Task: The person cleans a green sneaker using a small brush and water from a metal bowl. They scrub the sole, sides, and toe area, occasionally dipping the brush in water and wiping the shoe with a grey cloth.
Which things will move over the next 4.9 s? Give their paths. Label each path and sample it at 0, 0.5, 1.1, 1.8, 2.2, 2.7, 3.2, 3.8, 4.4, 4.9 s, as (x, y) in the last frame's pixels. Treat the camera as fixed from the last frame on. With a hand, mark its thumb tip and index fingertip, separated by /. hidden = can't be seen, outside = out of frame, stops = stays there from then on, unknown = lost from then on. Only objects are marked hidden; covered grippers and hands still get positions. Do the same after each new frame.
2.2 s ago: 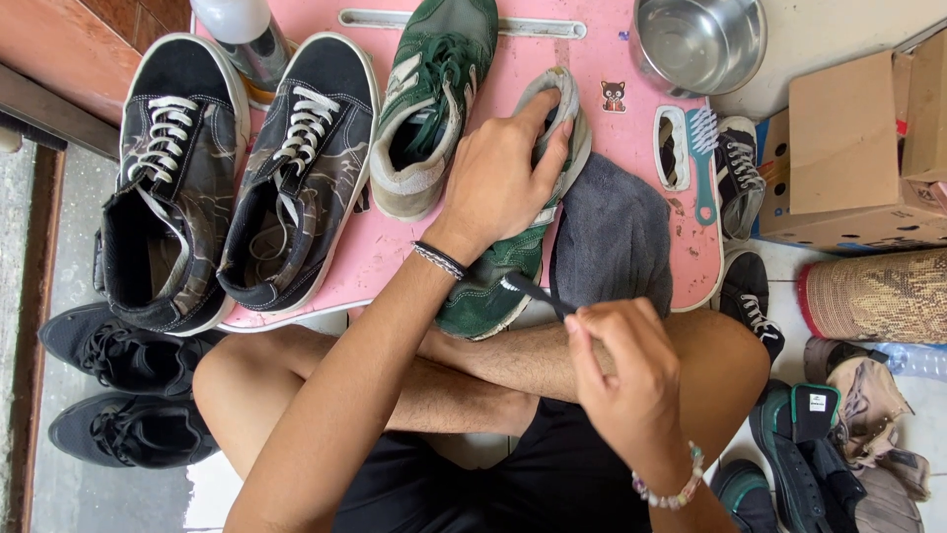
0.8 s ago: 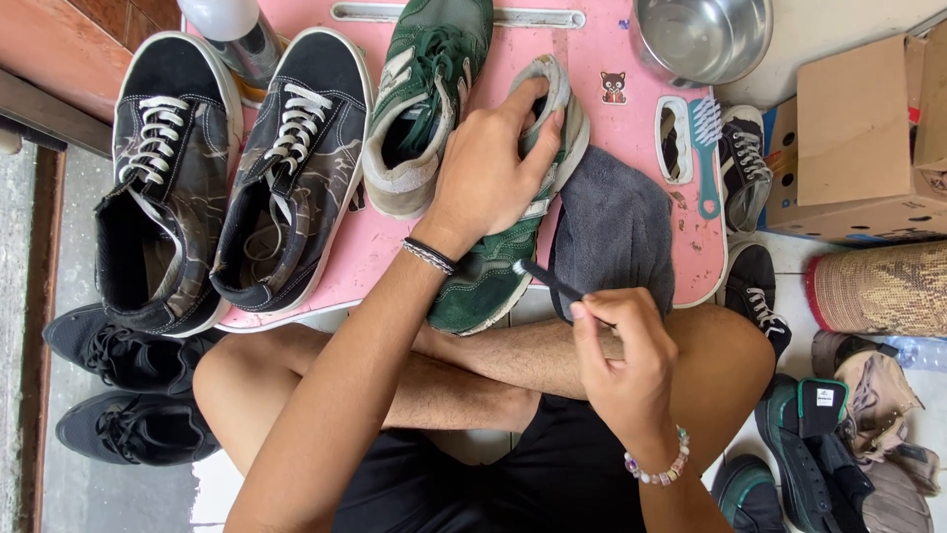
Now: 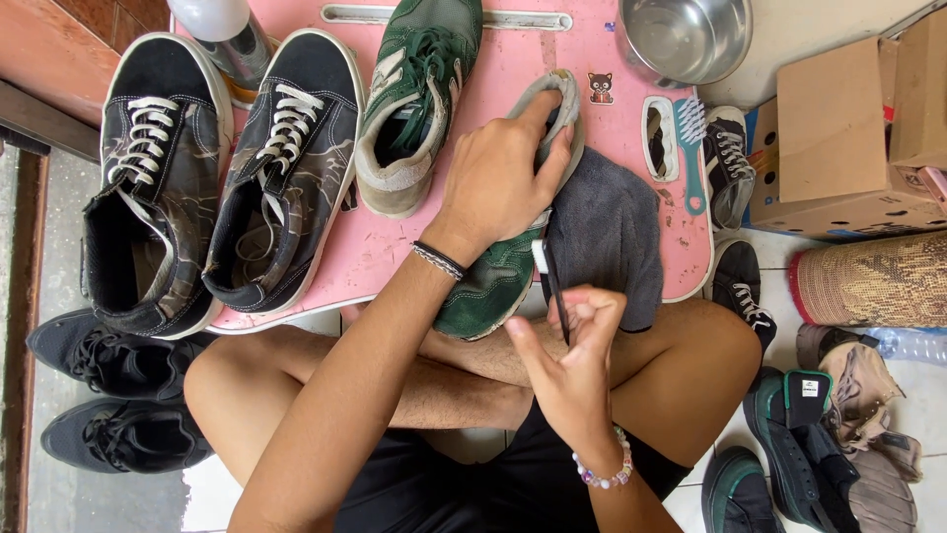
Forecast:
green sneaker: (513, 207) (509, 204) (511, 202) (514, 196) (515, 198) (510, 205) (506, 200) (504, 201) (518, 192) (543, 184)
black toothbrush with white bristles: (553, 290) (535, 316) (546, 294) (552, 305) (550, 332) (551, 352) (564, 327) (568, 311) (578, 299) (575, 305)
left hand: (559, 136)/(552, 99) (554, 131)/(547, 94) (540, 103)/(542, 110) (525, 102)/(538, 97) (530, 144)/(543, 114) (578, 155)/(524, 165) (523, 158)/(495, 168) (516, 161)/(530, 152) (509, 135)/(530, 135) (543, 152)/(594, 123)
right hand: (515, 326)/(565, 300) (533, 342)/(542, 334) (550, 312)/(556, 310) (560, 330)/(560, 320) (564, 336)/(557, 338) (566, 346)/(556, 353) (547, 337)/(540, 330) (527, 332)/(544, 316) (538, 319)/(554, 308) (529, 321)/(551, 312)

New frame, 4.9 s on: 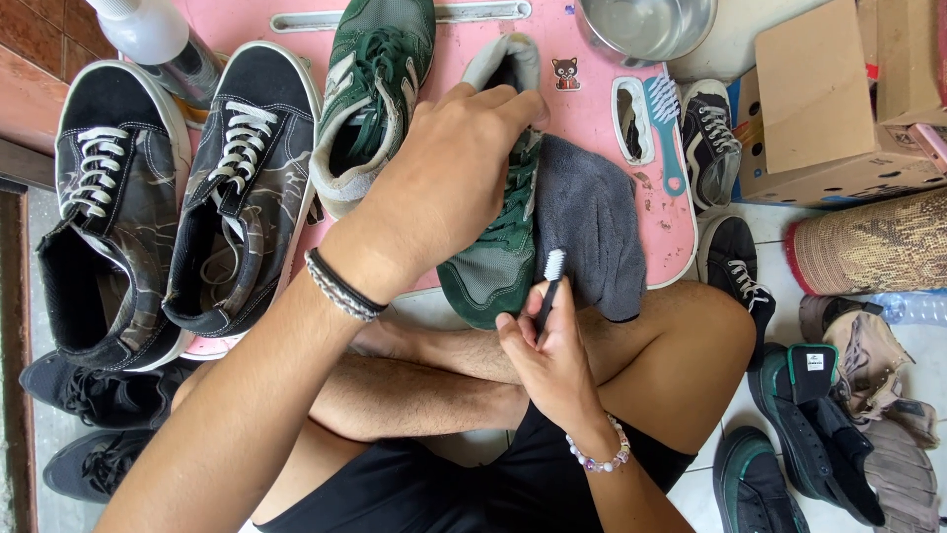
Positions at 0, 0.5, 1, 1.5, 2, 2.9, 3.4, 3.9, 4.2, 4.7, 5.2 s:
green sneaker: (491, 187) (493, 176) (480, 169) (474, 173) (477, 176) (483, 184) (484, 189) stops
black toothbrush with white bristles: (546, 303) (540, 295) (584, 233) outside (634, 7) (665, 81) (637, 104) (522, 289) (514, 306) (521, 301) (508, 311)
left hand: (487, 154)/(535, 120) (519, 152)/(504, 107) (512, 152)/(462, 126) (504, 150)/(459, 111) (487, 137)/(453, 121) (493, 154)/(456, 134) (488, 155)/(458, 151) (471, 171)/(450, 169) (472, 172)/(450, 169) (472, 171)/(452, 165) (473, 172)/(451, 158)
right hand: (502, 324)/(522, 313) (488, 312)/(515, 308) (564, 255)/(563, 253) (657, 20)/outside (660, 30)/(651, 8) (675, 116)/(681, 82) (648, 143)/(656, 117) (534, 311)/(539, 296) (527, 328)/(532, 312) (535, 302)/(542, 302) (527, 312)/(541, 312)

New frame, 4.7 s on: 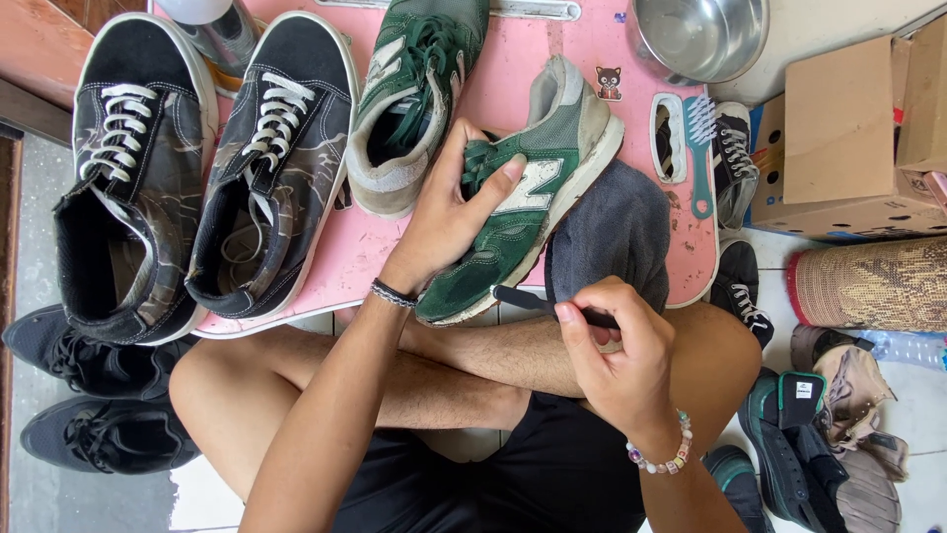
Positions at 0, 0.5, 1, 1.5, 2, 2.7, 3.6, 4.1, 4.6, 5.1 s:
black toothbrush with white bristles: (550, 306) (537, 315) (539, 319) (532, 324) (577, 300) (555, 328) (573, 277) (602, 242) (575, 287) (590, 267)
right hand: (564, 309)/(573, 310) (556, 318)/(573, 320) (556, 322)/(573, 326) (549, 331)/(567, 334) (594, 305)/(610, 308) (564, 329)/(578, 331) (589, 271)/(590, 288) (614, 236)/(622, 258) (584, 280)/(597, 302) (605, 262)/(614, 288)

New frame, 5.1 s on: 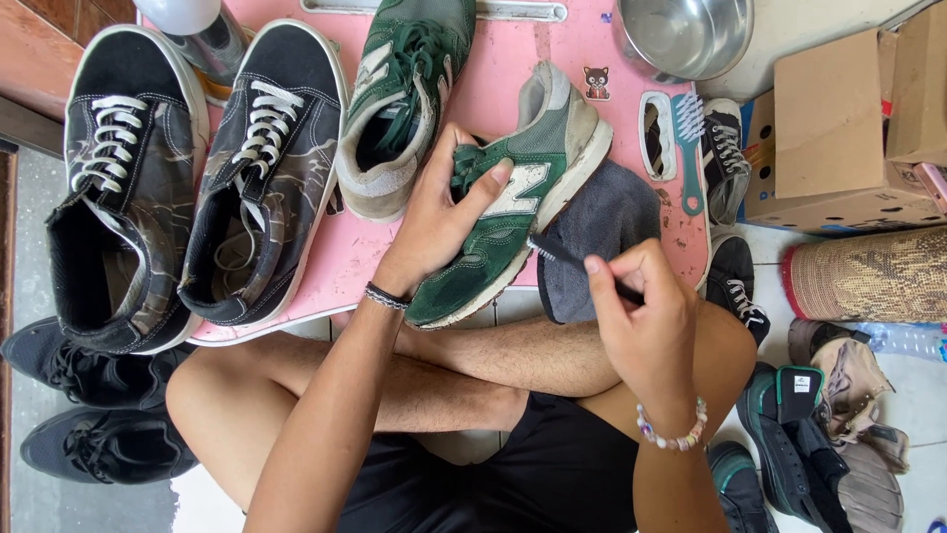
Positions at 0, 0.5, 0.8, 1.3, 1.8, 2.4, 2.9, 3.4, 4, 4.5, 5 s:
black toothbrush with white bristles: (583, 265) (551, 275) (533, 277) (535, 291) (587, 263) (592, 261) (612, 222) (595, 242) (596, 242) (605, 219) (612, 222)
right hand: (598, 260)/(607, 286) (499, 299)/(565, 279) (461, 324)/(557, 287) (532, 314)/(556, 294) (595, 270)/(599, 280) (601, 267)/(604, 282) (620, 232)/(619, 251) (599, 250)/(605, 269) (598, 250)/(605, 269) (613, 226)/(615, 250) (617, 228)/(623, 252)

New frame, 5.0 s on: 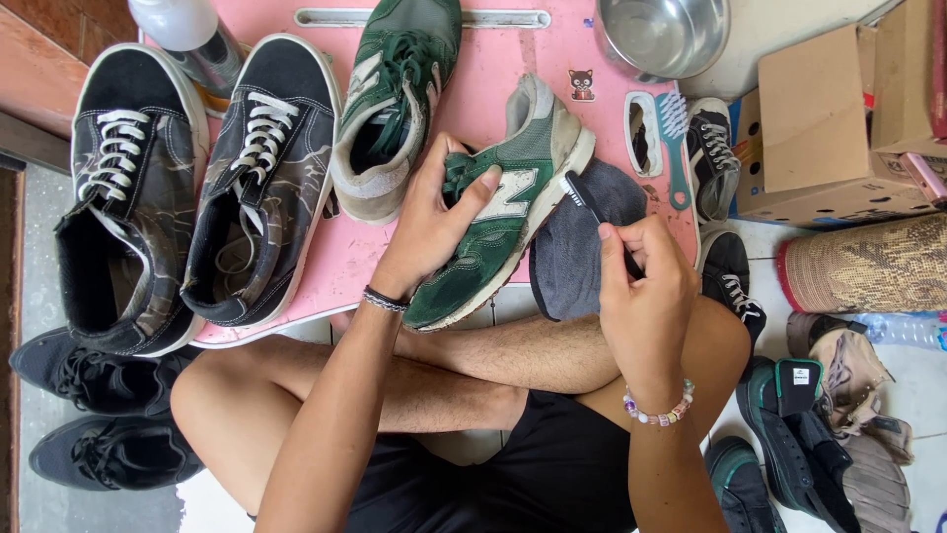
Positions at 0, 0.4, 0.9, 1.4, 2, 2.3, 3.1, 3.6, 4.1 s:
black toothbrush with white bristles: (601, 221) (566, 279) (568, 277) (582, 240) (618, 179) (606, 223) (619, 169) (602, 215) (611, 178)
right hand: (606, 226)/(613, 249) (570, 293)/(582, 312) (571, 285)/(580, 308) (586, 247)/(590, 268) (627, 186)/(630, 207) (611, 226)/(623, 243) (626, 173)/(630, 196) (609, 215)/(618, 236) (620, 194)/(618, 205)

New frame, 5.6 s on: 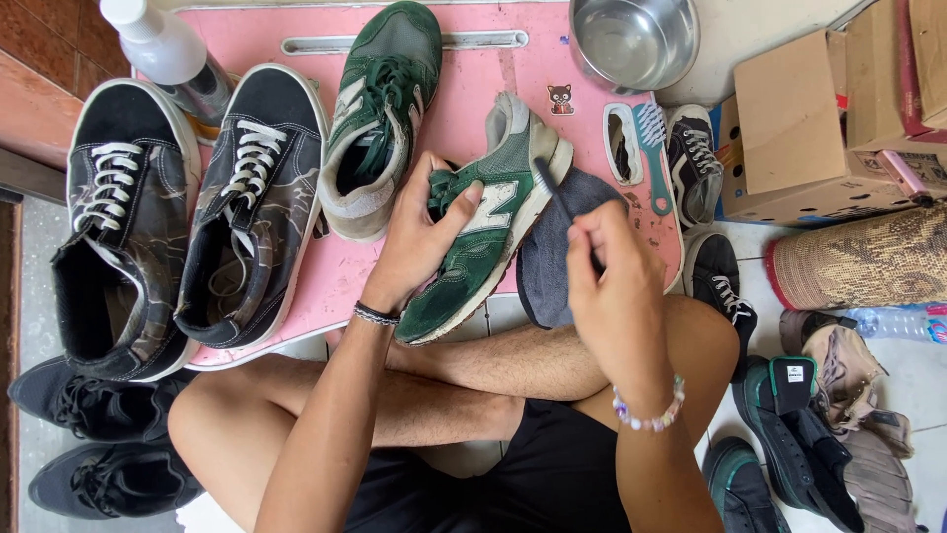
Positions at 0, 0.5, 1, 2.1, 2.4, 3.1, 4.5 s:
green sneaker: (485, 216) (491, 220) (499, 262) (457, 208) (457, 244) (476, 299) (463, 352)
black toothbrush with white bristles: (567, 213) (601, 142) (597, 147) (622, 34) (633, 35) (634, 104) (562, 297)
left hand: (479, 191)/(459, 195) (480, 195)/(461, 198) (502, 256)/(457, 241) (467, 215)/(458, 201) (456, 214)/(450, 240) (464, 247)/(485, 271) (498, 270)/(486, 311)
right hand: (573, 232)/(571, 232) (597, 166)/(615, 154) (572, 197)/(578, 155) (642, 59)/(634, 42) (651, 54)/(644, 35) (646, 133)/(643, 117) (569, 243)/(577, 255)

